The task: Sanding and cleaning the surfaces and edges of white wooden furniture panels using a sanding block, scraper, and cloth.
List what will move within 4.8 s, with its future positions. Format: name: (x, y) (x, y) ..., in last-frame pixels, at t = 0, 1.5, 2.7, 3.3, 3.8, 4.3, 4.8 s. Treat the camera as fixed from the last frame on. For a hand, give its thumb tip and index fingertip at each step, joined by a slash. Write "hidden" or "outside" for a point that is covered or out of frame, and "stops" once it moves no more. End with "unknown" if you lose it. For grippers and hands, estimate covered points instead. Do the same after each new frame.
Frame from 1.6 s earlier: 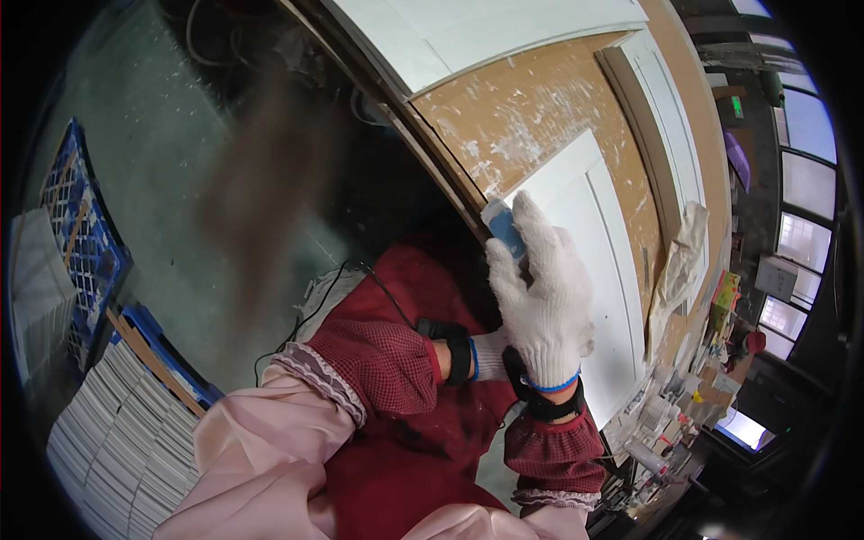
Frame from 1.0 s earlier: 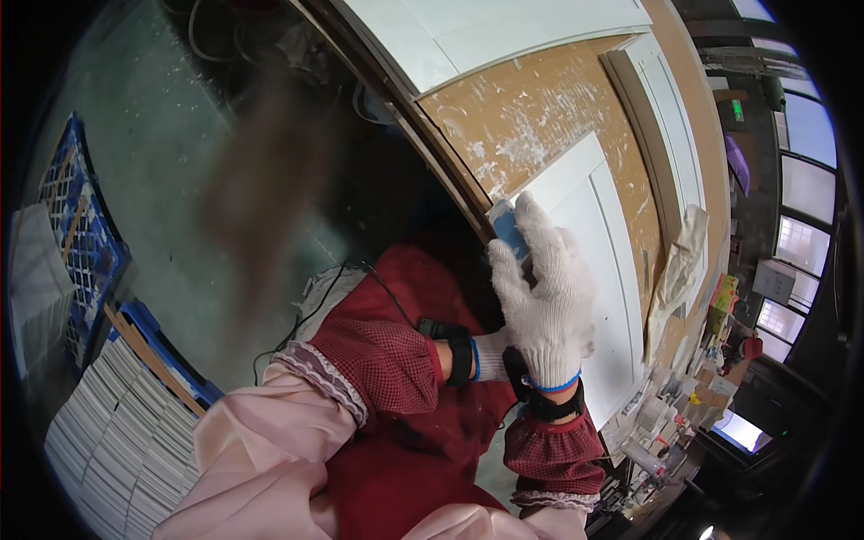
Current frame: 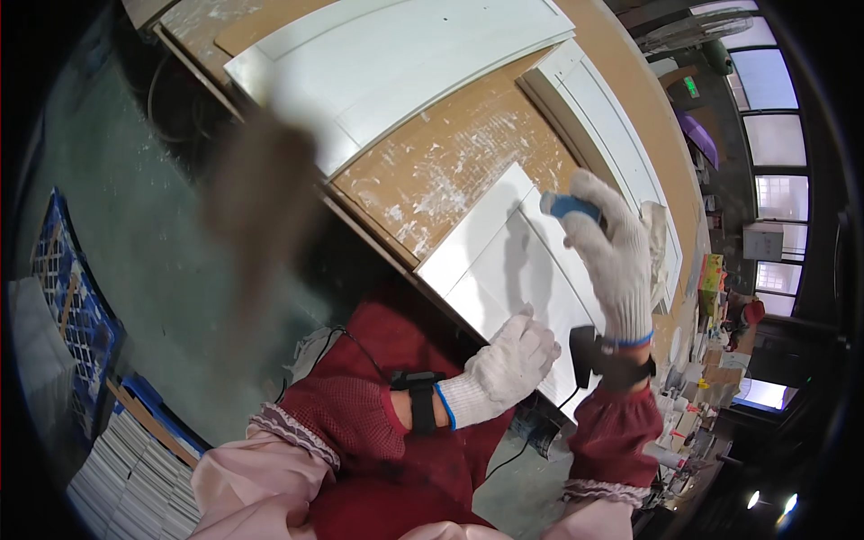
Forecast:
small blue sanding block: (570, 208) (532, 162) (557, 190) (552, 203) (535, 209) (539, 207) (542, 213)
white wooden panel with two holes: (555, 317) (541, 310) stops
left hand: (518, 358)/(537, 340) (527, 367)/(542, 345) (550, 351)/(537, 351) (539, 363)/(547, 343) stops
right hand: (570, 218)/(573, 186) (540, 162)/(534, 135) (554, 187)/(562, 170) (546, 206)/(550, 186) (534, 211)/(538, 192) (534, 210)/(536, 193) (541, 223)/(544, 191)

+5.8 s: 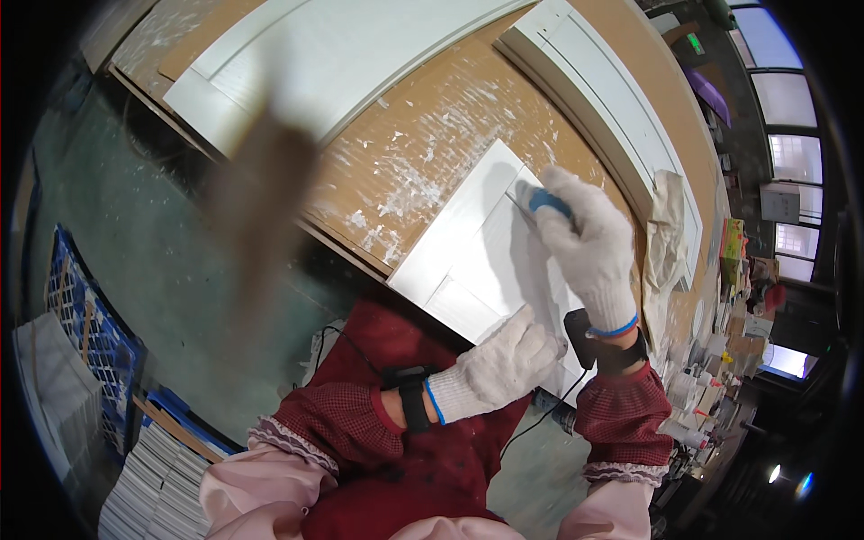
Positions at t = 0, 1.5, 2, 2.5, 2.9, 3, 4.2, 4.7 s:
small blue sanding block: (545, 201) (559, 162) (537, 184) (536, 186) (527, 193) (533, 198) (534, 136) (536, 136)
right hand: (544, 208)/(545, 174) (552, 158)/(564, 139) (532, 184)/(539, 162) (531, 191)/(538, 167) (530, 202)/(530, 170) (533, 207)/(532, 172) (531, 143)/(537, 115) (532, 139)/(534, 110)

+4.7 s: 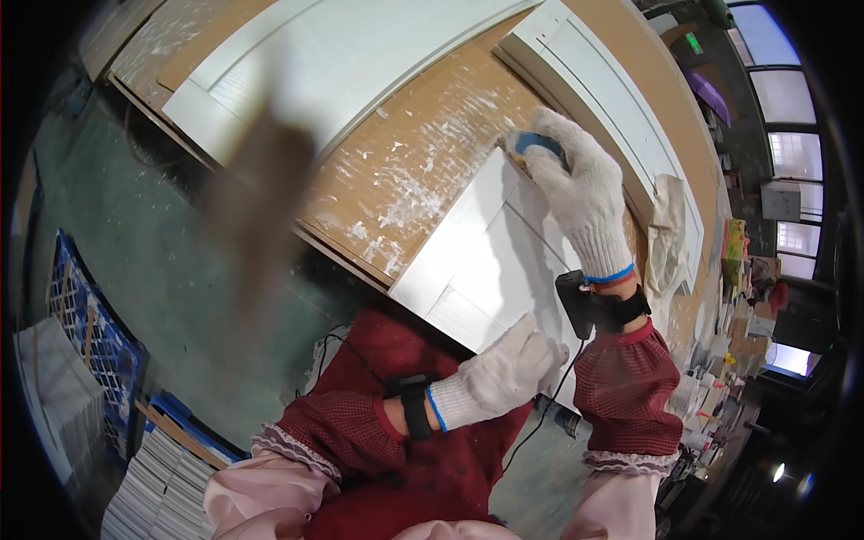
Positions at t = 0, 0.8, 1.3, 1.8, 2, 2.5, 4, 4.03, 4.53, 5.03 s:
small blue sanding block: (537, 144) (529, 151) (541, 151) (521, 141) (533, 142) (572, 178) (637, 341) (637, 327) (609, 261) (607, 263)
white wooden panel with two holes: (547, 313) (548, 315) (549, 316) (541, 313) (542, 313) (535, 297) (568, 329) stops
left hand: (547, 360)/(546, 354) (544, 363)/(547, 354) (548, 358)/(538, 352) (539, 365)/(544, 353) (535, 368)/(544, 350) (537, 365)/(554, 350) (505, 365)/(536, 347) (508, 361)/(539, 347) (513, 350)/(543, 351) (515, 351)/(544, 352)
right hand: (533, 147)/(535, 118) (532, 153)/(525, 122) (541, 156)/(535, 125) (526, 144)/(521, 115) (532, 148)/(527, 121) (572, 186)/(572, 150) (636, 348)/(642, 319) (634, 335)/(639, 307) (616, 266)/(612, 239) (613, 268)/(607, 252)

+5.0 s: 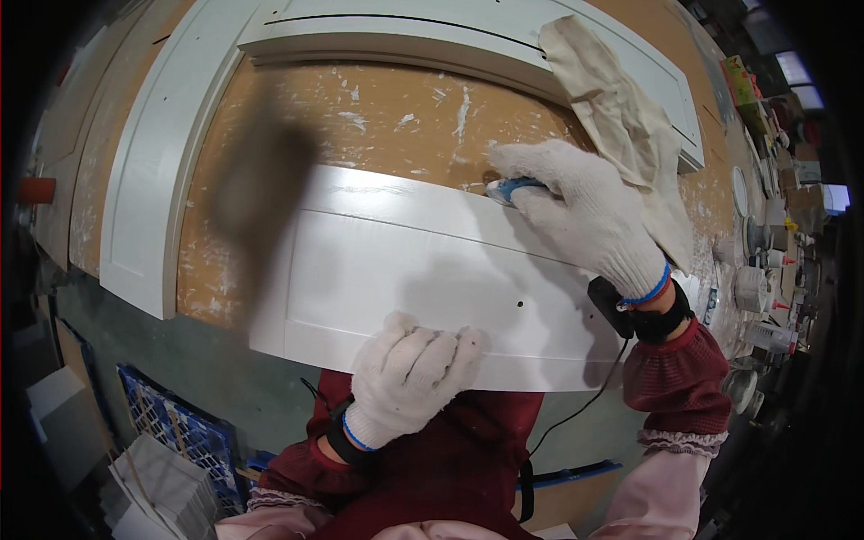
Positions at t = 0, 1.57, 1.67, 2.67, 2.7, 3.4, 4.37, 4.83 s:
small blue sanding block: (514, 188) (657, 369) (665, 344) (616, 242) (618, 244) (615, 241) (624, 249) (634, 251)
white wooden panel with two holes: (514, 297) (545, 304) (542, 302) (498, 316) stops
left hand: (446, 341)/(469, 339) (454, 384)/(474, 341) (467, 385)/(493, 342) (410, 347)/(443, 329) (409, 348)/(443, 330) (402, 347)/(439, 330) (419, 361)/(433, 331) (400, 350)/(438, 329)
right hand: (525, 190)/(510, 172) (650, 373)/(655, 346) (657, 347)/(661, 317) (610, 254)/(603, 245) (614, 252)/(607, 243) (616, 249)/(614, 243) (622, 258)/(616, 243) (627, 257)/(621, 237)

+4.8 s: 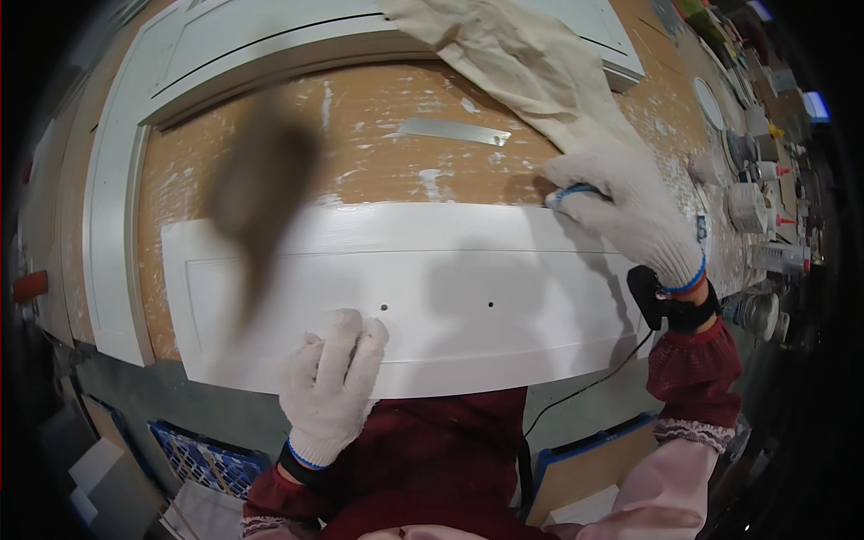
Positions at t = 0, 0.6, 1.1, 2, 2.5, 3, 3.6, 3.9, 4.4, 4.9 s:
small blue sanding block: (574, 192) (386, 173) (396, 157) (455, 170) (699, 293) (687, 234) (680, 221) (691, 223) (683, 348) (593, 373)
white wooden panel with two holes: (432, 301) (436, 297) (440, 295) (450, 294) (433, 298) (420, 303) (417, 303) (420, 301) (450, 252) (452, 239)
left hand: (339, 353)/(367, 326) (355, 352)/(379, 328) (345, 344)/(379, 328) (358, 349)/(385, 330) (355, 349)/(368, 325) (347, 350)/(351, 328) (347, 356)/(345, 324) (351, 349)/(354, 325) (378, 331)/(383, 291) (321, 403)/(307, 380)
right hand: (565, 201)/(555, 180) (384, 178)/(381, 167) (392, 165)/(388, 152) (443, 185)/(438, 169) (691, 289)/(691, 266) (680, 236)/(680, 223) (673, 222)/(674, 209) (683, 222)/(686, 209) (680, 342)/(686, 326) (585, 376)/(605, 350)

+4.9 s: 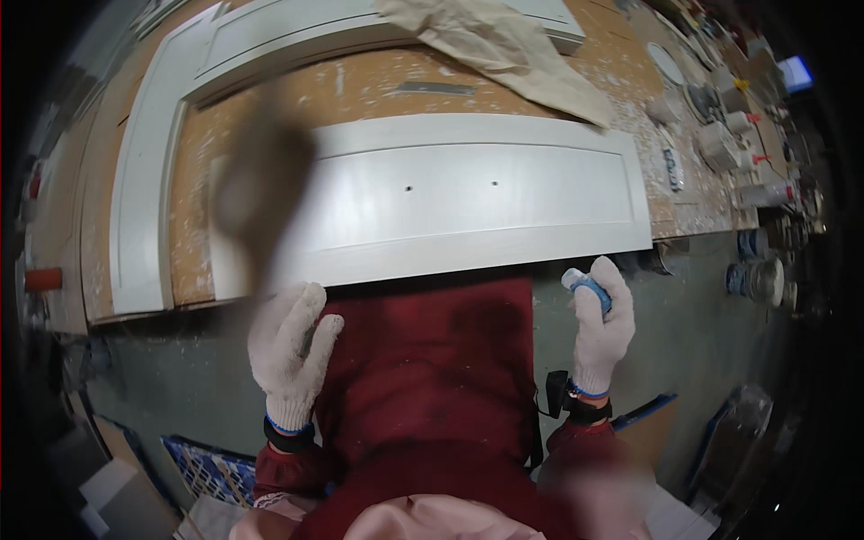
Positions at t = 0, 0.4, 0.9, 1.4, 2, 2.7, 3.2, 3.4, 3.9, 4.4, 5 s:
small blue sanding block: (587, 289) (468, 308) (472, 329) (477, 287) (584, 43) hidden hidden hidden hidden hidden hidden
white wooden panel with two holes: (448, 190) (448, 190) (448, 190) (448, 190) (443, 182) (447, 182) (457, 190) (466, 173) (454, 164) (479, 151) (475, 146)
beige cloth: (499, 47) (499, 47) (499, 47) (499, 47) (499, 47) (441, 11) (341, 197) (301, 228) (285, 235) (268, 242) (265, 228)
left hand: (333, 323)/(321, 293) (318, 349)/(309, 339) (380, 382)/(365, 385) (403, 368)/(389, 357) (441, 282)/(424, 225) (449, 279)/(433, 228) (457, 259)/(443, 222) (463, 245)/(452, 205) (445, 236)/(442, 195) (468, 245)/(457, 193) (402, 220)/(435, 191)
right hand: (580, 292)/(594, 267) (459, 313)/(465, 279) (466, 339)/(471, 289) (480, 304)/(473, 259) (588, 45)/(584, 49) (462, 19)/outside (350, 175)/(345, 162) (318, 266)/(319, 240) (298, 269)/(286, 256) (268, 272)/(273, 258) (262, 248)/(272, 238)

